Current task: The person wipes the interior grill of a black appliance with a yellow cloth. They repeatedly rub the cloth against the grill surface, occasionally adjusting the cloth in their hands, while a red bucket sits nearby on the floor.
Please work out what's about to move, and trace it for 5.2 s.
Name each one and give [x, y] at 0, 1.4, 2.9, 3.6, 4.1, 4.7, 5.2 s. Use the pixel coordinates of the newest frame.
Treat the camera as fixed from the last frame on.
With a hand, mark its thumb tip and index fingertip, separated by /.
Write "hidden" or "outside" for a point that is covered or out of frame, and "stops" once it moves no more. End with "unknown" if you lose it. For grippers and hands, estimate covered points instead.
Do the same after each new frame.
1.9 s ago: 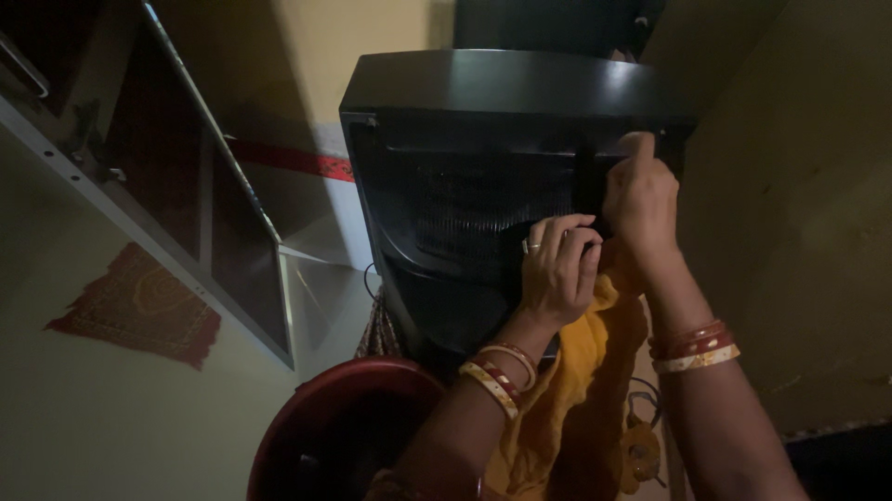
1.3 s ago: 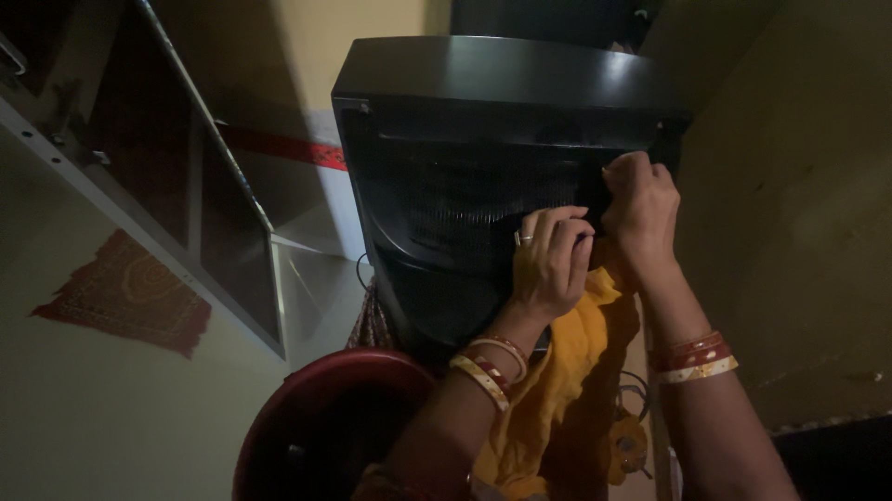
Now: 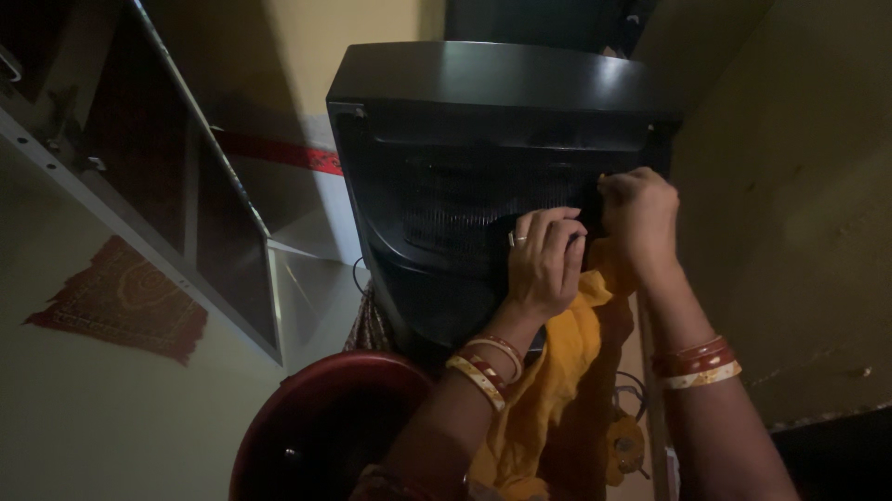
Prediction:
yellow cloth: [560, 370] [566, 365] [564, 382] [564, 391] [578, 383] [582, 393] [578, 396]
left hand: [578, 237]/[578, 229] [577, 237]/[577, 230] [576, 236]/[578, 227] [575, 237]/[578, 229] [578, 236]/[581, 230] [617, 264]/[609, 260] [616, 260]/[601, 259]
right hand: [612, 183]/[607, 178] [608, 177]/[615, 172] [601, 244]/[599, 216] [599, 272]/[594, 252] [636, 287]/[628, 267] [630, 284]/[620, 258] [618, 283]/[614, 261]

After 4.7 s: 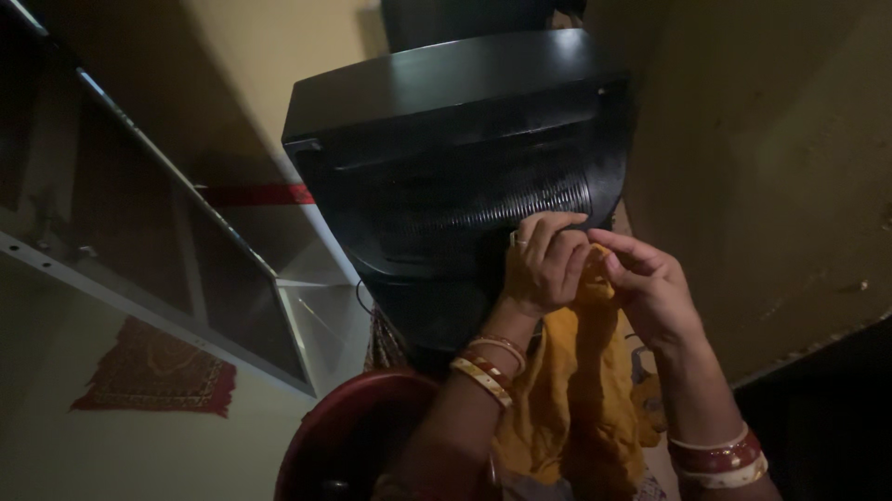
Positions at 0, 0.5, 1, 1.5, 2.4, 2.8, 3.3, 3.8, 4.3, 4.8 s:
yellow cloth: [580, 373] [578, 376] [576, 370] [569, 372] [569, 371] [568, 376] [564, 371] [565, 372] [563, 362] [565, 348]
left hand: [585, 241]/[579, 239] [585, 237]/[573, 238] [548, 224]/[546, 235] [530, 220]/[538, 225] [531, 221]/[538, 224] stops
right hand: [606, 257]/[593, 233] [595, 258]/[587, 237] [587, 255]/[585, 246] [580, 242]/[578, 227] [565, 236]/[575, 227] [568, 241]/[570, 232] [567, 243]/[570, 230] [562, 219]/[563, 213] [558, 191]/[559, 182] [551, 151]/[550, 146]

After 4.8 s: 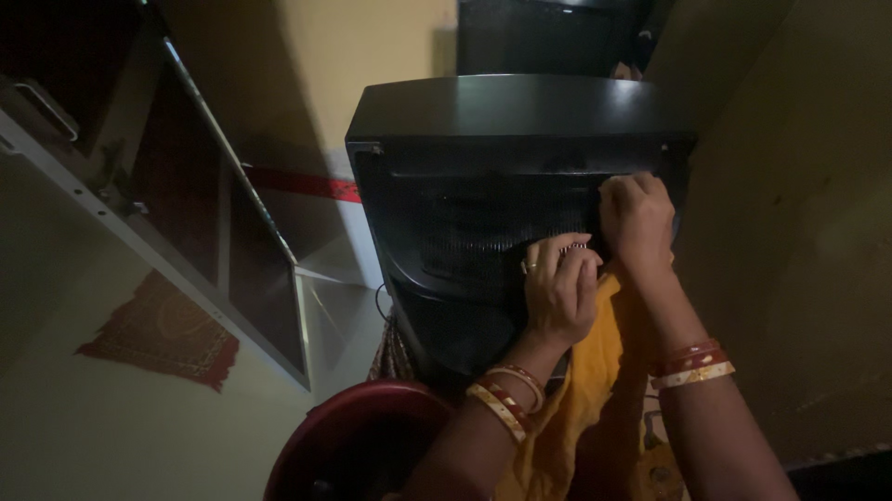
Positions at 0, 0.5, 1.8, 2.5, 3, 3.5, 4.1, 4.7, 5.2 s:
yellow cloth: [592, 390] [597, 383] [589, 408] [586, 421] [602, 408] stops
left hand: [589, 260]/[592, 261] [589, 258]/[592, 258] [582, 257]/[584, 247] [577, 257]/[580, 246] [597, 267]/[599, 258] [630, 284]/[636, 267] [634, 287]/[630, 279] [602, 270]/[595, 282] [599, 270]/[593, 278]
right hand: [611, 189]/[611, 184] [611, 187]/[605, 187] [604, 253]/[602, 236] [593, 286]/[595, 284] [661, 306]/[655, 287] [635, 297]/[627, 283] [644, 300]/[633, 295] [647, 321]/[632, 311] [625, 320]/[637, 293]

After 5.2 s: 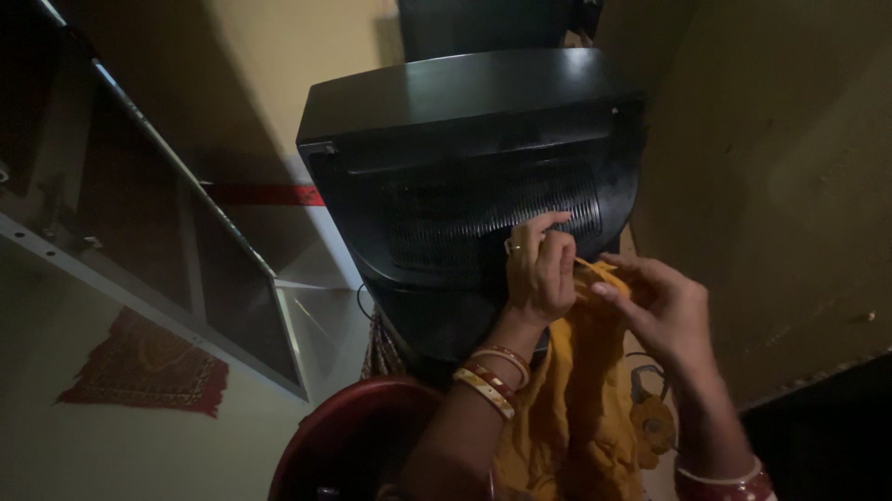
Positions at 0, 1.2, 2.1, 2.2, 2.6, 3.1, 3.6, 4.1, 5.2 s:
yellow cloth: [583, 379] [582, 381] [572, 359] [571, 358] [574, 356] [574, 353] [573, 356] [568, 372] [570, 380]
left hand: [568, 242]/[564, 251] [586, 247]/[576, 255] [575, 240]/[574, 243] [576, 240]/[573, 241] [573, 238]/[571, 240] [572, 238]/[572, 238] [570, 238]/[570, 241] [547, 227]/[543, 195] [542, 239]/[538, 192]
right hand: [599, 288]/[608, 260] [599, 270]/[600, 255] [580, 167]/[584, 158] [567, 166]/[568, 158] [567, 165]/[565, 157] [567, 167]/[560, 155] [564, 167]/[562, 159] [560, 184]/[555, 163] [557, 203]/[559, 198]

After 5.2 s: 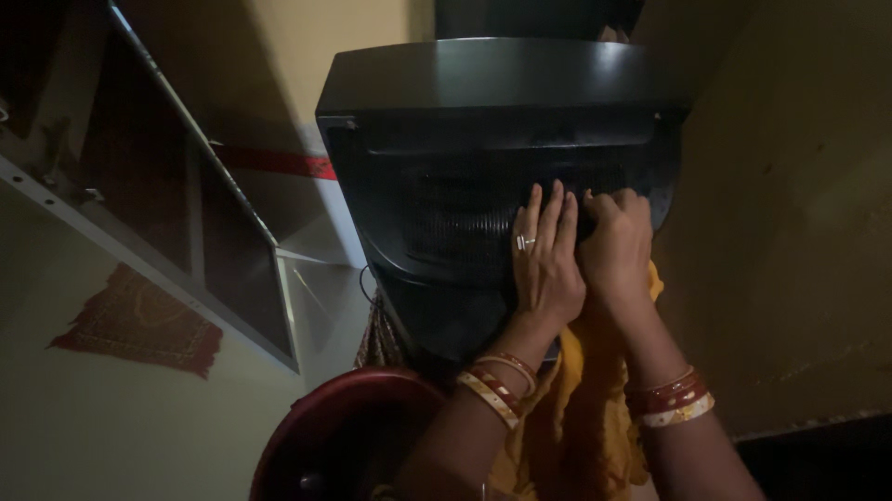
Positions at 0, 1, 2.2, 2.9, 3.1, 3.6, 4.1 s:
yellow cloth: [580, 392] [578, 403] [593, 386] [600, 393] stops
left hand: [565, 244]/[567, 194] [558, 234]/[562, 192] [594, 246]/[604, 221] [620, 257]/[605, 254] [618, 256]/[600, 257] [618, 256]/[589, 263] [610, 260]/[591, 263]
right hand: [584, 207]/[587, 201] [593, 246]/[587, 232] [653, 276]/[643, 267] [635, 277]/[620, 267] [631, 280]/[612, 268] [612, 283]/[604, 265] [609, 269]/[607, 261]

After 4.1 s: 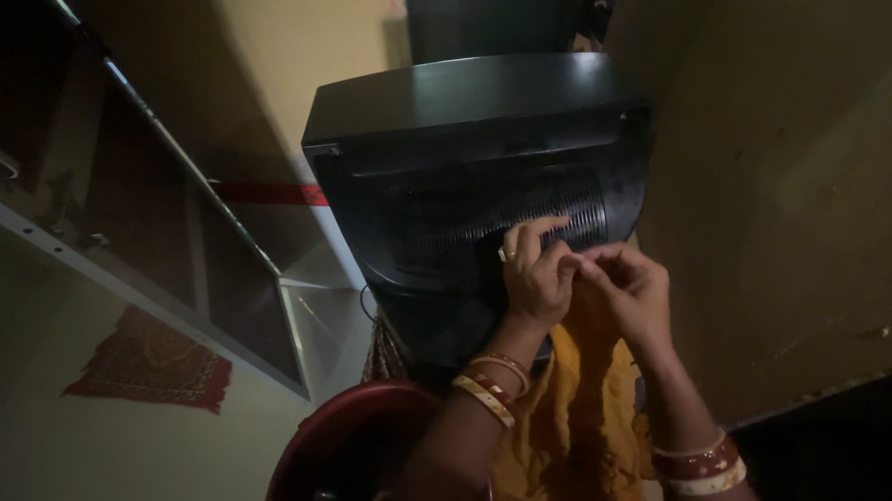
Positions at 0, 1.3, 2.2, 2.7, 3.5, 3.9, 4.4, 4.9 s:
left hand: [582, 255]/[569, 261] [557, 240]/[559, 243] [554, 161]/[538, 143] [550, 164]/[522, 136] [553, 166]/[531, 138] [551, 171]/[532, 141] [554, 178]/[536, 151] [549, 175]/[532, 142]
right hand: [587, 265]/[584, 258] [560, 181]/[554, 171] [561, 197]/[552, 179] [567, 194]/[557, 173] [558, 206]/[554, 184] [564, 212]/[554, 203] [563, 233]/[552, 209] [564, 228]/[553, 211]

